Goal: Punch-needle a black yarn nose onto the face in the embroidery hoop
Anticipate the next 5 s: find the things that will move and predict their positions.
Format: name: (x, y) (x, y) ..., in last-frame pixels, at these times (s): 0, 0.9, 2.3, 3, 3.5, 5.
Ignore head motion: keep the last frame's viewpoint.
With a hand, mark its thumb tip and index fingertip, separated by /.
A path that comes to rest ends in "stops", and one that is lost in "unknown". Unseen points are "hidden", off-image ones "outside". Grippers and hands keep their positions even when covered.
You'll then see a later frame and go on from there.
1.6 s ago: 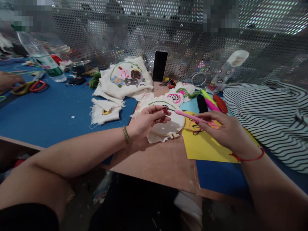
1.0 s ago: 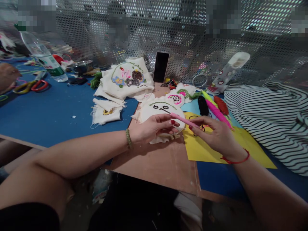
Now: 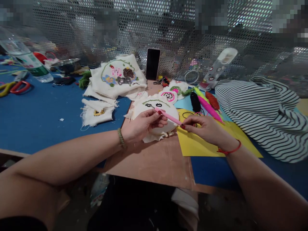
pink punch needle: (169, 117) (170, 119) (171, 120) (179, 115) (179, 116) (172, 118)
left hand: (160, 113)/(163, 114) (161, 115)/(164, 118) (163, 114)/(164, 118) (157, 109)/(158, 106) (155, 108)/(156, 109) (165, 115)/(166, 118)
right hand: (181, 126)/(180, 129) (182, 126)/(181, 128) (183, 125)/(178, 121) (185, 121)/(178, 117) (186, 121)/(179, 117) (180, 123)/(173, 119)

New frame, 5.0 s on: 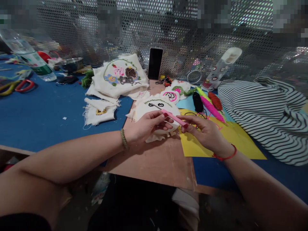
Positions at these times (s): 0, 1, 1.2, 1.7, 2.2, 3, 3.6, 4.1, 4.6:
pink punch needle: (174, 118) (171, 112) (165, 113) (167, 121) (166, 121) (167, 123) (166, 122) (159, 120) (159, 119)
black yarn skein: (197, 101) (197, 101) (197, 101) (197, 101) (197, 101) (206, 102) outside outside (212, 88)
left hand: (167, 115)/(168, 118) (162, 107)/(163, 112) (162, 105)/(166, 107) (169, 111)/(171, 114) (167, 111)/(171, 116) (169, 114)/(171, 116) (169, 113)/(171, 117) (167, 111)/(170, 117) (167, 111)/(170, 116)
right hand: (182, 123)/(175, 118) (173, 136)/(168, 136) (171, 140)/(173, 141) (205, 109)/(202, 107) (214, 129)/(209, 127) (211, 106)/(212, 102) (280, 83)/(284, 82) outside (208, 98)/(208, 98)

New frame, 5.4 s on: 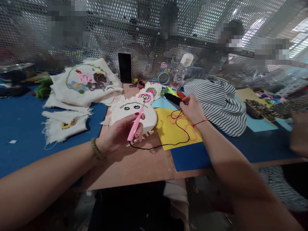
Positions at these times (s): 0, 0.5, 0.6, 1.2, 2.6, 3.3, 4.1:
pink punch needle: (135, 126) (135, 126) (136, 126) (135, 126) (134, 133) (151, 128) (170, 105)
black yarn skein: (174, 99) (166, 99) stops
loose pink yarn strand: (184, 126) (184, 126) (184, 126) (186, 122) (199, 105) (191, 108) (191, 108)
left hand: (141, 115)/(144, 121) (141, 116)/(146, 121) (141, 116)/(145, 121) (141, 116)/(145, 121) (143, 122)/(147, 128) (149, 120)/(147, 121) unknown
right hand: (181, 103)/(182, 101) (174, 104)/(171, 102) (182, 101)/(178, 100) (186, 113)/(186, 114) (199, 95)/(199, 96) (157, 125)/(148, 122) (167, 103)/(168, 106)

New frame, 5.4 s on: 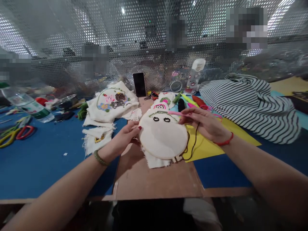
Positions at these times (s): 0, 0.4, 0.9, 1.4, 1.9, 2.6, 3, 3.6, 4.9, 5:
pink punch needle: (179, 114) (189, 104) (185, 110) (176, 120) (174, 125) (174, 126) (174, 127) stops
right hand: (188, 112)/(184, 113) (200, 100)/(195, 100) (186, 113)/(182, 106) (176, 123)/(171, 118) (176, 129)/(169, 124) (175, 129)/(169, 124) (175, 130)/(169, 126) (176, 131)/(171, 128) (176, 128)/(174, 129) (175, 128)/(173, 128)

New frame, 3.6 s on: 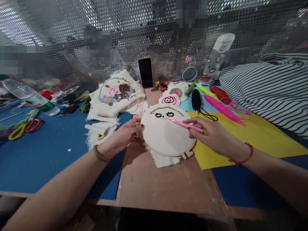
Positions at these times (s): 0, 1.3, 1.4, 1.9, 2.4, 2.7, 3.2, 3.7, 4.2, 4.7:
right hand: (189, 129)/(182, 126) (189, 126)/(185, 126) (189, 126)/(185, 125) (188, 129)/(185, 126) (188, 126)/(186, 126) (189, 126)/(186, 126) (188, 126)/(185, 124) (188, 126)/(183, 120) stops

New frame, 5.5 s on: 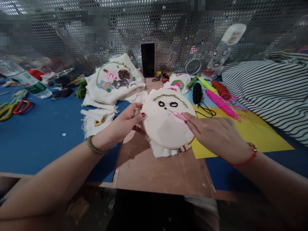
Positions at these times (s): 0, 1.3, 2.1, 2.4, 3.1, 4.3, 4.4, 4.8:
pink punch needle: (185, 119) (183, 114) (190, 113) (190, 113) (190, 114) (191, 116) stops
right hand: (189, 121)/(180, 112) (186, 119)/(178, 111) (192, 117)/(188, 114) (193, 117)/(188, 114) (192, 117)/(187, 113) (190, 118)/(182, 114) stops

